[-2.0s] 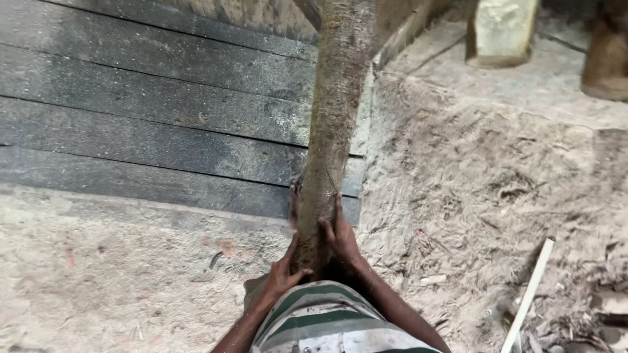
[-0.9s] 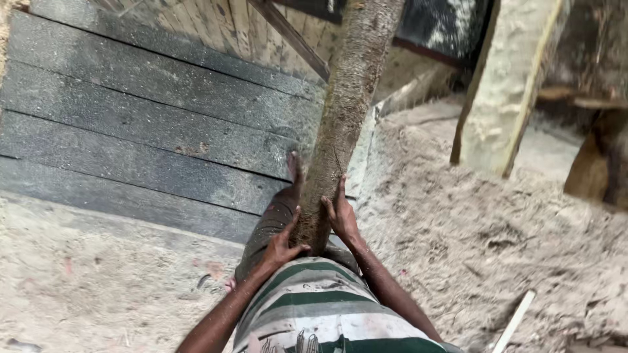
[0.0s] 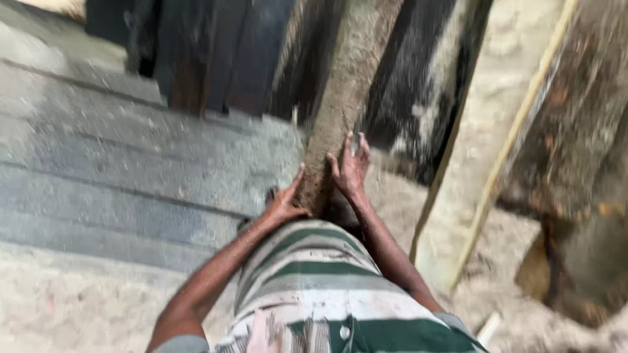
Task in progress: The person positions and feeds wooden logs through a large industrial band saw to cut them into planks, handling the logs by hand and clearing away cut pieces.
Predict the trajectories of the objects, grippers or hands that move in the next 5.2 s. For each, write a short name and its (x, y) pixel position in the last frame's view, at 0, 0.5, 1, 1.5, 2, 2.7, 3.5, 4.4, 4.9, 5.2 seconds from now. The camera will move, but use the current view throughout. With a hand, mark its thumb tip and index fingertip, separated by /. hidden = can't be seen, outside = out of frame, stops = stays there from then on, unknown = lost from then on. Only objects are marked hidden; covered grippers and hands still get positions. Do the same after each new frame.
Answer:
thin bark-covered log: (345, 98) (353, 33) (366, 4) hidden hidden (373, 91) (327, 172) (276, 237) (266, 240) (241, 230)
long black spacer board: (192, 57) (192, 57) (192, 57) (192, 57) (208, 85) (164, 189) stops
left hand: (312, 214)/(300, 167) (327, 117)/(321, 74) (344, 57)/(324, 44) (233, 137)/(208, 130) (246, 160)/(196, 142) (280, 187)/(277, 175) (287, 228)/(284, 225) outside/(237, 349) outside/(230, 342) (207, 345)/(207, 332)
right hand: (330, 153)/(353, 131) (351, 57)/(371, 39) (364, 55)/(378, 38) outside (278, 132)/(289, 104) (284, 83)/(293, 65) (312, 221)/(320, 209) (265, 259)/(291, 236) (256, 265)/(275, 241) (230, 259)/(252, 238)

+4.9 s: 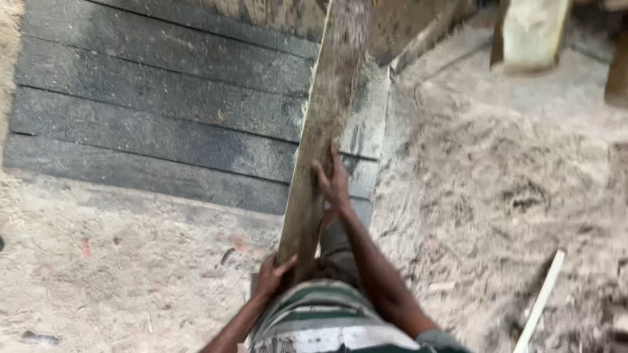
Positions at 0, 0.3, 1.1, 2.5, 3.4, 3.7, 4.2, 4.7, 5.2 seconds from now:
thin bark-covered log: (325, 132) (297, 114) (290, 31) outside hidden hidden hidden hidden hidden
thick log with a pale sawn face: (532, 34) (532, 34) (532, 34) (532, 34) (532, 34) (532, 34) (489, 26) (477, 52) (462, 28)
left hand: (295, 258)/(292, 251) (270, 247)/(270, 239) (274, 160)/(276, 155) outside outside (246, 64)/(261, 68) (266, 120)/(249, 102) (210, 27)/outside (402, 137)/(386, 97)
right hand: (315, 166)/(334, 140) (288, 156)/(310, 131) (284, 77)/(311, 44) (371, 4)/outside (366, 130)/(371, 119) (466, 134)/(480, 126) (496, 109)/(491, 125) (496, 120)/(486, 123) (471, 113)/(447, 113)

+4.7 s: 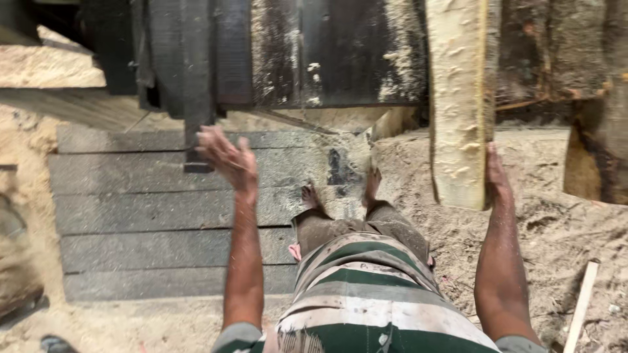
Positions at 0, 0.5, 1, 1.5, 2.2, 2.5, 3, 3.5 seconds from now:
long black spacer board: (198, 78) (246, 94) stops
thick log with a pale sawn face: (461, 103) (442, 89) (421, 96) (418, 89) (358, 101) (355, 109) (384, 98) (380, 106)
left hand: (247, 139)/(217, 127) (424, 182)/(397, 153) (447, 173)/(386, 154) (441, 175)/(381, 157) (330, 182)/(347, 181) (322, 178)/(342, 179) (346, 145)/(369, 151) (347, 151)/(360, 154)
right hand: (498, 148)/(490, 152) (475, 148)/(451, 151) (453, 158)/(420, 165) (447, 162)/(417, 167) (386, 181)/(377, 184) (386, 172)/(359, 193) (397, 128)/(371, 135) (396, 142)/(371, 147)

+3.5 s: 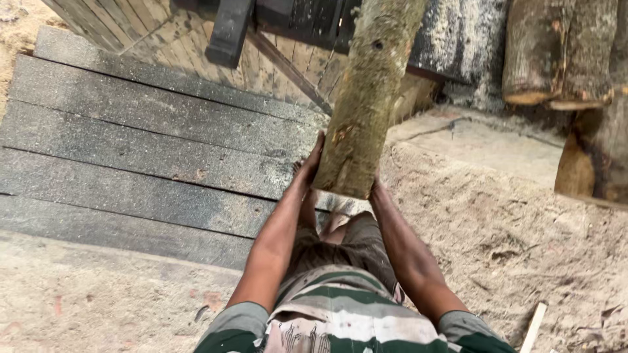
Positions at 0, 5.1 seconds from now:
thick log with a pale sawn face: (368, 98) (350, 158)
left hand: (321, 135)/(333, 142) (301, 239)/(312, 233)

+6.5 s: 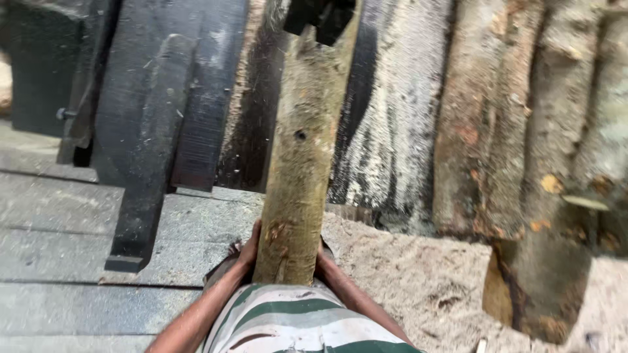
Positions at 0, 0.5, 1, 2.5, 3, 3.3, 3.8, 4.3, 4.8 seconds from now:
thick log with a pale sawn face: (304, 147) (329, 89) (326, 78) outside outside outside (391, 130) (379, 212) (337, 124)
thin bark-edged offcut strip: hidden hidden hidden hidden hidden (346, 44) (346, 44) (339, 194) (201, 162)
left hand: (256, 216)/(272, 218) (322, 158)/(289, 127) (329, 110)/(292, 88) (255, 196)/(246, 193) (250, 185)/(244, 181) (275, 175)/(269, 169) (290, 220)/(283, 212) (325, 274)/(313, 268) (130, 275)/(130, 280)
right hand: (306, 220)/(288, 220) (329, 153)/(340, 148) (339, 105)/(345, 104) (360, 24)/(360, 32) (369, 105)/(368, 103) (367, 104)/(372, 100) (365, 180)/(396, 170) (343, 290)/(368, 283) (241, 226)/(251, 213)

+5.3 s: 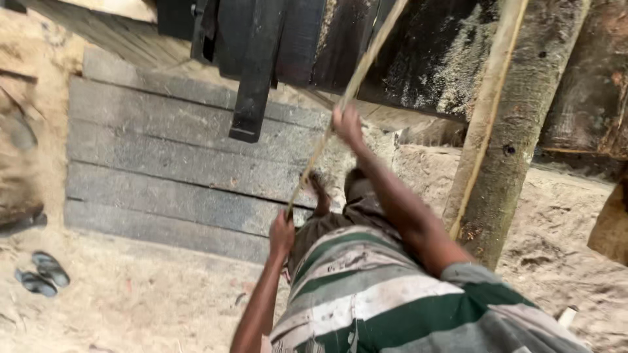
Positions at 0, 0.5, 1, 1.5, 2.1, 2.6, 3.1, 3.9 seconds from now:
long black spacer board: (258, 67) (258, 67) (258, 67) (258, 67) (274, 68) (330, 101) (329, 54) (311, 36)
thin bark-edged offcut strip: (345, 103) (331, 40) (318, 4) outside outside hidden hidden hidden
flat bark-covered slab: hidden hidden hidden outside (439, 35) (438, 38) (438, 38) (417, 51)
left hand: (289, 217)/(286, 213) (295, 130)/(294, 130) (336, 79)/(312, 80) outside (304, 141)/(284, 134) (314, 165)/(308, 161) (289, 117)/(324, 118) (325, 169)/(318, 170)
right hand: (335, 107)/(335, 116) (338, 11)/(341, 16) outside (393, 90)/(391, 89) (409, 67)/(447, 54) (338, 100)/(343, 84) (316, 70)/(341, 69) (392, 54)/(434, 34)

